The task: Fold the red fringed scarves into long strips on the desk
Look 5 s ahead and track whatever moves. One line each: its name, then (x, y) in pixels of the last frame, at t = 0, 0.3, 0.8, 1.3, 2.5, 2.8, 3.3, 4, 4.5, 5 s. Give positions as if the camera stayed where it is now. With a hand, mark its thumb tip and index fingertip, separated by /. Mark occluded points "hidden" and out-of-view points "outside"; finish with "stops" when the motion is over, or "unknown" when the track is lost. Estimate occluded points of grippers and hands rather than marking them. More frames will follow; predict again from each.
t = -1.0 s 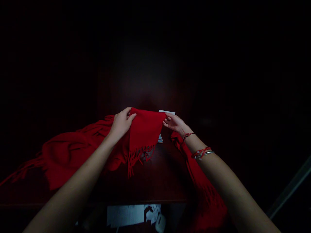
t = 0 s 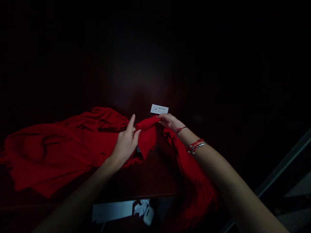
red fringed scarf: (95, 149) (73, 144) (110, 149) (112, 157) (100, 151) (98, 149) (101, 145) (101, 144) stops
left hand: (139, 130)/(135, 116) (118, 109)/(120, 104) (182, 154)/(189, 149) (196, 168)/(199, 170) (135, 157)/(136, 148) (131, 156)/(133, 148) (132, 151)/(136, 145) (118, 158)/(132, 153) (118, 153)/(132, 149) (124, 153)/(127, 153)

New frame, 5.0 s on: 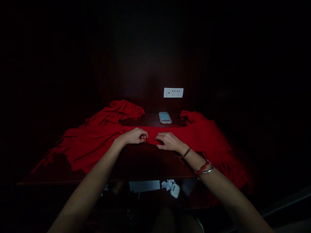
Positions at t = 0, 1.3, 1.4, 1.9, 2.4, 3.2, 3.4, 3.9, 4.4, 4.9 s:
red fringed scarf: (122, 132) (122, 134) (123, 134) (123, 135) (124, 137) (128, 136) (127, 136) (131, 138) (123, 140) (125, 139)
left hand: (143, 140)/(147, 140) (140, 148)/(144, 150) (140, 149)/(144, 151) (153, 138)/(153, 137) unknown
right hand: (157, 145)/(156, 141) (160, 149)/(160, 149) (160, 149)/(161, 150) (160, 144)/(158, 144) (162, 145)/(162, 136) (199, 128)/(198, 128) (177, 144)/(176, 139) (162, 151)/(163, 148) (148, 150)/(144, 148) (152, 148)/(150, 148)

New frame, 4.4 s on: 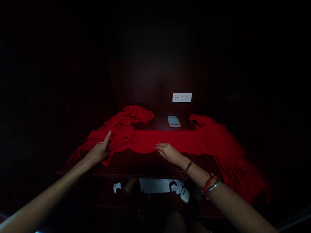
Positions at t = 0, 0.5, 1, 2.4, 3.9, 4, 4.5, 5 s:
left hand: (108, 150)/(110, 133) (103, 138)/(107, 130) (151, 150)/(155, 148) (154, 148)/(155, 150) (155, 149)/(157, 151) (156, 151)/(156, 152) stops
right hand: (158, 151)/(154, 149) (162, 149)/(160, 149) (165, 147)/(164, 147) (170, 149)/(168, 148) (166, 150)/(167, 152) stops

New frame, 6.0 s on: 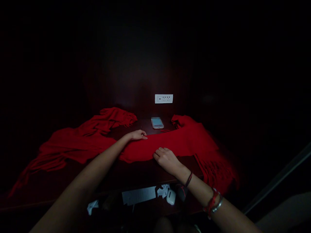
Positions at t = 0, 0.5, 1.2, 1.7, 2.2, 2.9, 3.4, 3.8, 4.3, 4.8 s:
red fringed scarf: (113, 144) (124, 132) (139, 141) (122, 139) (122, 139) (121, 140) (117, 139) (115, 138) (117, 139) (123, 140)
left hand: (148, 139)/(146, 138) (169, 110)/(171, 108) (202, 121)/(200, 119) (152, 143)/(153, 133) (115, 145)/(124, 135) (114, 147)/(120, 134) unknown
right hand: (157, 158)/(156, 158) (187, 136)/(178, 131) (218, 148)/(213, 146) (175, 143)/(172, 136) (164, 140)/(162, 132) (168, 140)/(167, 137) (171, 139)/(167, 136) (170, 143)/(164, 137) (181, 152)/(175, 141) (190, 148)/(187, 149)

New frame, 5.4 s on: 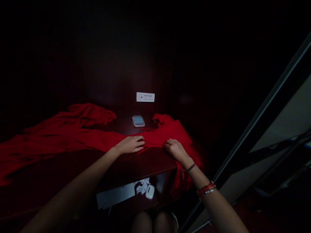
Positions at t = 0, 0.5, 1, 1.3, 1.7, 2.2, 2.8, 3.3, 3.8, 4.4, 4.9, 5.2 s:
left hand: (142, 147)/(145, 145) (136, 147)/(140, 143) (136, 140)/(135, 141) (132, 139)/(132, 140) (138, 147)/(139, 146) (131, 150)/(139, 152) (144, 154)/(149, 147) (150, 154)/(152, 150) (149, 150)/(151, 149) (146, 149)/(149, 152) (142, 148)/(146, 148) (144, 148)/(147, 143)
right hand: (165, 147)/(165, 148) (165, 147)/(163, 146) (169, 143)/(167, 142) (170, 143)/(166, 140) (168, 145)/(166, 145) (168, 150)/(166, 149) (169, 149)/(166, 148) (163, 149)/(161, 148) (162, 146)/(161, 148) (161, 149)/(160, 150) (164, 150)/(159, 151) (164, 136)/(159, 137)

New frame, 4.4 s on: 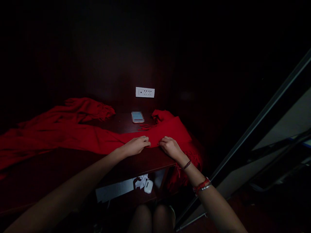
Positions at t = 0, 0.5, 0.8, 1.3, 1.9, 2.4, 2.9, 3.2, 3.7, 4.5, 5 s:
left hand: (145, 146)/(148, 149) (141, 144)/(145, 145) (143, 145)/(146, 139) (144, 144)/(145, 136) (142, 144)/(135, 134) (146, 147)/(141, 136) unknown
right hand: (160, 145)/(159, 146) (163, 147)/(159, 147) (164, 132)/(159, 133) (157, 124)/(157, 124) (164, 124)/(163, 122) (161, 137)/(160, 129) (158, 143)/(157, 134) (162, 136)/(163, 128) (173, 121)/(172, 120) (172, 127)/(174, 120) (172, 131)/(177, 124)

